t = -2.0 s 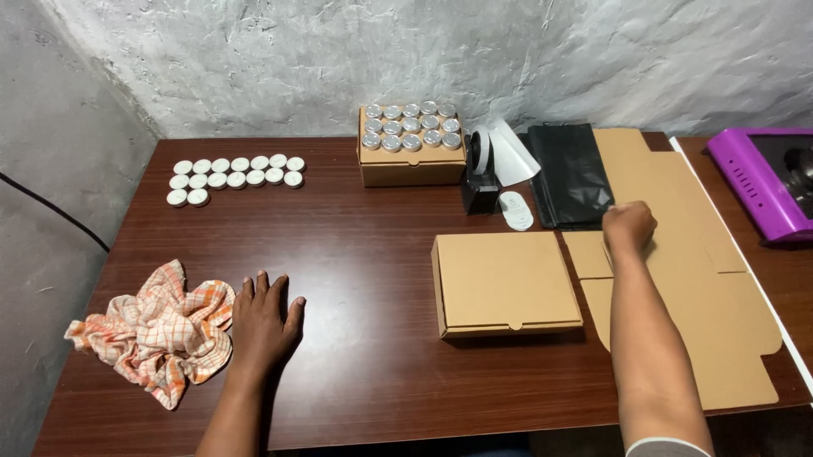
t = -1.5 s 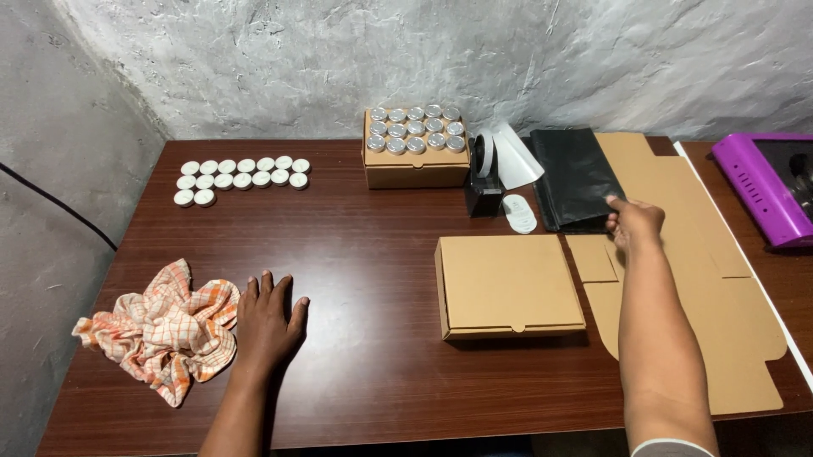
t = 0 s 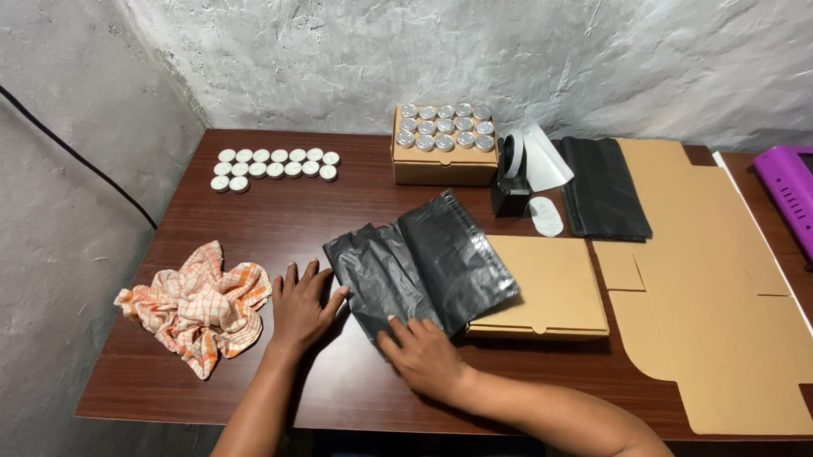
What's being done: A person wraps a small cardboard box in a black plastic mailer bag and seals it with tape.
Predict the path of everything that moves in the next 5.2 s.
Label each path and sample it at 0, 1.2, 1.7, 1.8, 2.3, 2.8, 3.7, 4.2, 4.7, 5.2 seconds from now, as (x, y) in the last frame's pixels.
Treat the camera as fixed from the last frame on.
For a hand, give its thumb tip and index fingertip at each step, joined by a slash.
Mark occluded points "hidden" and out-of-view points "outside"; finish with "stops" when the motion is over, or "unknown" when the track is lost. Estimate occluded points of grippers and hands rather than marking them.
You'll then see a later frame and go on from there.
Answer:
black plastic mailer bag: (417, 272) (409, 284) (400, 292) (403, 283) (369, 258) (348, 286) (336, 287) (334, 285) (328, 287) (324, 287)
left hand: (346, 291)/(331, 272) (397, 281)/(400, 274) (306, 264)/(315, 256) (282, 243)/(287, 242) (259, 259)/(251, 259) (247, 280)/(234, 276) (368, 312)/(358, 267) (383, 294)/(386, 284) (390, 287)/(384, 290) (389, 287)/(387, 291)
right hand: (396, 347)/(383, 335) (487, 275)/(477, 268) (505, 261)/(496, 254) (513, 259)/(507, 240) (481, 247)/(491, 222) (429, 295)/(425, 266) (424, 306)/(426, 294) (413, 315)/(399, 295) (374, 354)/(380, 332) (412, 216)/(401, 196)

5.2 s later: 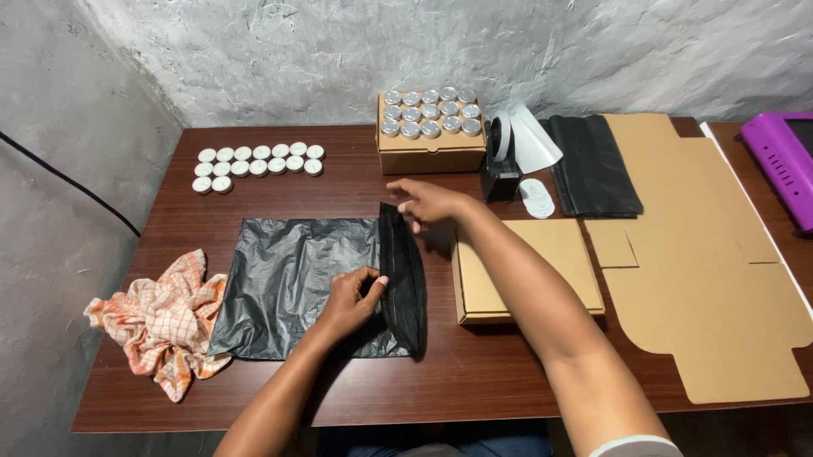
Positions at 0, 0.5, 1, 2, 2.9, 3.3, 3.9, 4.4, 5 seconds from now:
small closed cardboard box: (528, 272) (528, 272) (528, 272) (528, 272) (528, 272) (532, 265) (517, 278) (500, 258) (471, 260)
left hand: (384, 281)/(382, 285) (394, 331)/(379, 336) (393, 324)/(390, 310) (384, 265)/(382, 276) (371, 271)/(371, 261) (372, 274)/(373, 264) stops
right hand: (403, 208)/(390, 188) (403, 212)/(390, 199) (404, 206)/(392, 194) (418, 289)/(398, 258) (555, 243)/(576, 202) (548, 252)/(552, 224) (550, 253)/(558, 232) (542, 233)/(554, 222) (506, 227)/(514, 218)

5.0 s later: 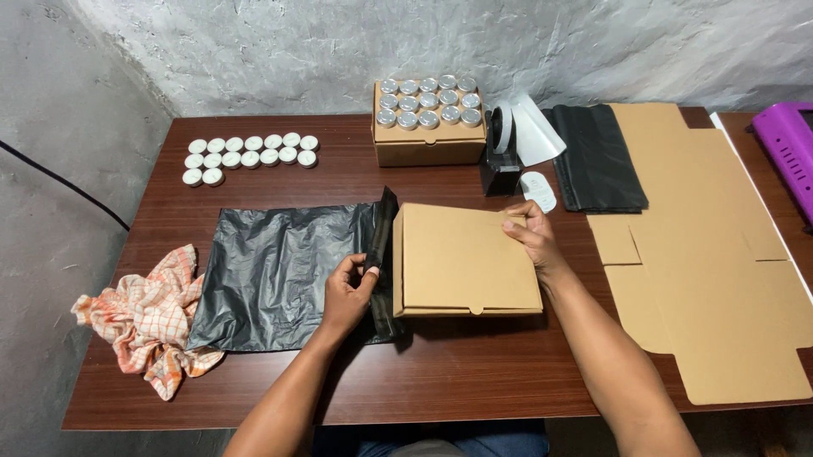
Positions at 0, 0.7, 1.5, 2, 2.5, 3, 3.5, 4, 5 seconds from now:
black plastic mailer bag: (299, 275) (294, 272) (311, 272) (313, 268) (312, 269) (322, 264) (330, 267) (331, 271) (322, 255)
small closed cardboard box: (466, 260) (453, 256) (459, 265) (457, 262) (455, 260) (460, 261) (468, 263) (471, 264) (466, 286)
left hand: (372, 271)/(372, 261) (376, 277)/(374, 253) (416, 263)/(421, 225) (392, 274)/(407, 241) (393, 322)/(407, 270) (404, 314)/(419, 274) (416, 317)/(418, 276) (416, 323)/(424, 270) (384, 323)/(398, 275)
right hand: (505, 222)/(514, 212) (488, 217)/(498, 207) (480, 221)/(489, 209) (481, 221)/(491, 210) (479, 216)/(489, 206) (478, 217)/(487, 207) (478, 220)/(488, 210) (477, 220)/(486, 211) (462, 245)/(416, 210)

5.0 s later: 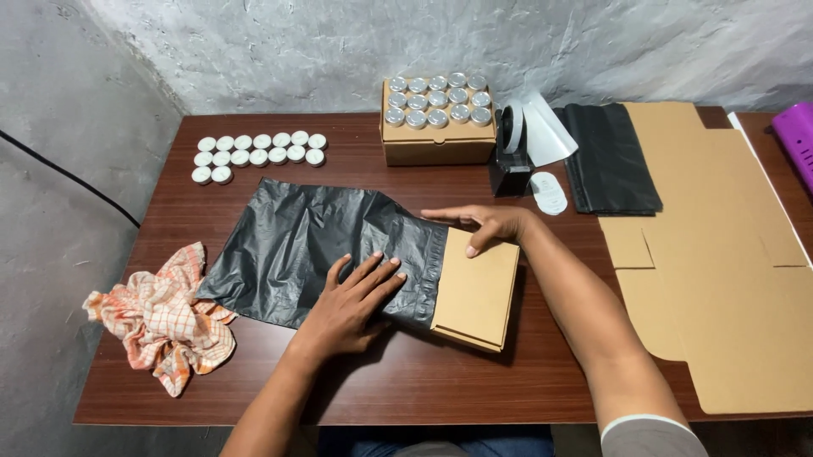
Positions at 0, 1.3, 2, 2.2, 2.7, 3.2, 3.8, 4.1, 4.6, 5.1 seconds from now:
black plastic mailer bag: (328, 255) (333, 253) (337, 255) (337, 263) (337, 264) (334, 271) (330, 276) (329, 271) (343, 256) (347, 260)
small closed cardboard box: (473, 288) (472, 297) (473, 298) (477, 300) (476, 306) (478, 306) (474, 301) (476, 294) (483, 270) (483, 269)
left hand: (389, 324)/(404, 276) (390, 325)/(409, 282) (388, 334)/(414, 283) (392, 338)/(419, 287) (390, 340)/(420, 293) (389, 354)/(418, 295) (421, 243)/(412, 231) (424, 232)/(405, 242) (438, 219)/(428, 205) (420, 326)/(435, 281)
right hand: (469, 246)/(423, 210) (459, 270)/(412, 245) (456, 273)/(412, 246) (460, 264)/(428, 241) (460, 275)/(419, 241) (451, 269)/(419, 245) (483, 259)/(481, 246) (483, 250)/(482, 237) (485, 229)/(480, 217) (485, 229)/(482, 218)

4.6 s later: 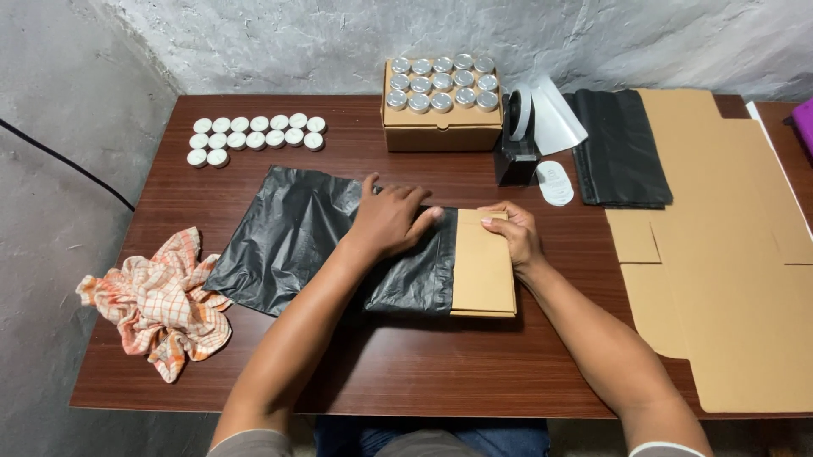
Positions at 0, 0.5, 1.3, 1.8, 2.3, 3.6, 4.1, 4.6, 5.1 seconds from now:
black plastic mailer bag: (338, 246) (342, 251) (350, 253) (364, 250) (363, 253) (383, 258) (387, 254) (390, 255) (391, 265)
small closed cardboard box: (483, 263) (483, 262) (485, 261) (495, 265) (492, 261) (499, 223) hidden hidden hidden
left hand: (437, 211)/(427, 195) (416, 319)/(432, 275) (425, 212)/(416, 187) (457, 214)/(445, 209) (411, 332)/(422, 280) (437, 225)/(423, 199) (456, 226)/(441, 201) (421, 217)/(407, 208) (413, 221)/(393, 218)
right hand: (485, 221)/(481, 209) (486, 221)/(483, 210) (487, 219)/(483, 209) (483, 221)/(480, 210) (495, 212)/(490, 207) (480, 229)/(480, 213) (474, 237)/(477, 213) (504, 214)/(486, 206) (494, 317)/(484, 234)

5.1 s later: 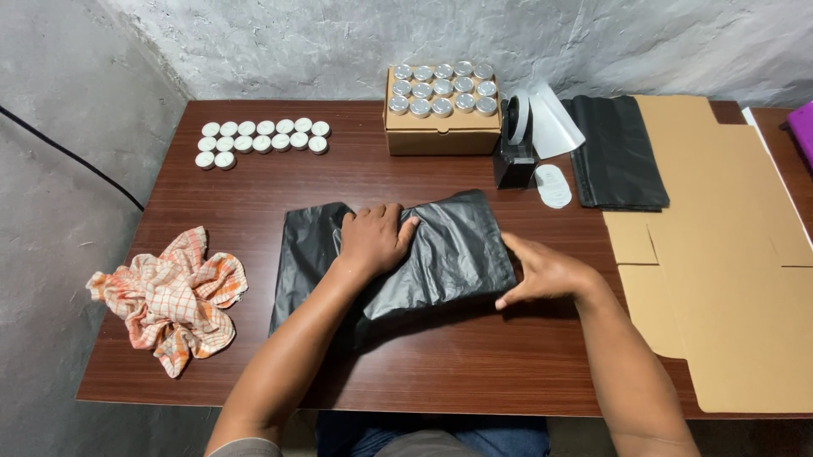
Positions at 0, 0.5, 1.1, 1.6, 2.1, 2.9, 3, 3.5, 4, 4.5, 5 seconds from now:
black plastic mailer bag: (394, 263) (430, 303) (443, 290) (436, 262) (439, 262) (444, 265) (445, 262) (449, 242) (445, 257) (436, 221) (435, 213)
small closed cardboard box: hidden hidden hidden hidden (442, 186) (449, 201) (451, 199) (459, 179) (454, 204) (457, 163) hidden
left hand: (415, 221)/(396, 218) (403, 236)/(381, 239) (400, 227)/(383, 228) (403, 227)/(370, 185) (411, 258)/(366, 201) (416, 274)/(397, 214) (418, 273)/(400, 210) (425, 259)/(405, 184) (418, 282)/(402, 211) (407, 258)/(395, 204) (408, 253)/(389, 201)
right hand: (494, 314)/(484, 234) (502, 230)/(495, 241) (464, 236)/(461, 233) (470, 234)/(477, 197) (469, 273)/(490, 203) (463, 278)/(478, 242) (460, 274)/(478, 238) (464, 267)/(491, 219) (489, 290)/(494, 243) (489, 263)/(487, 202) (471, 273)/(466, 207)

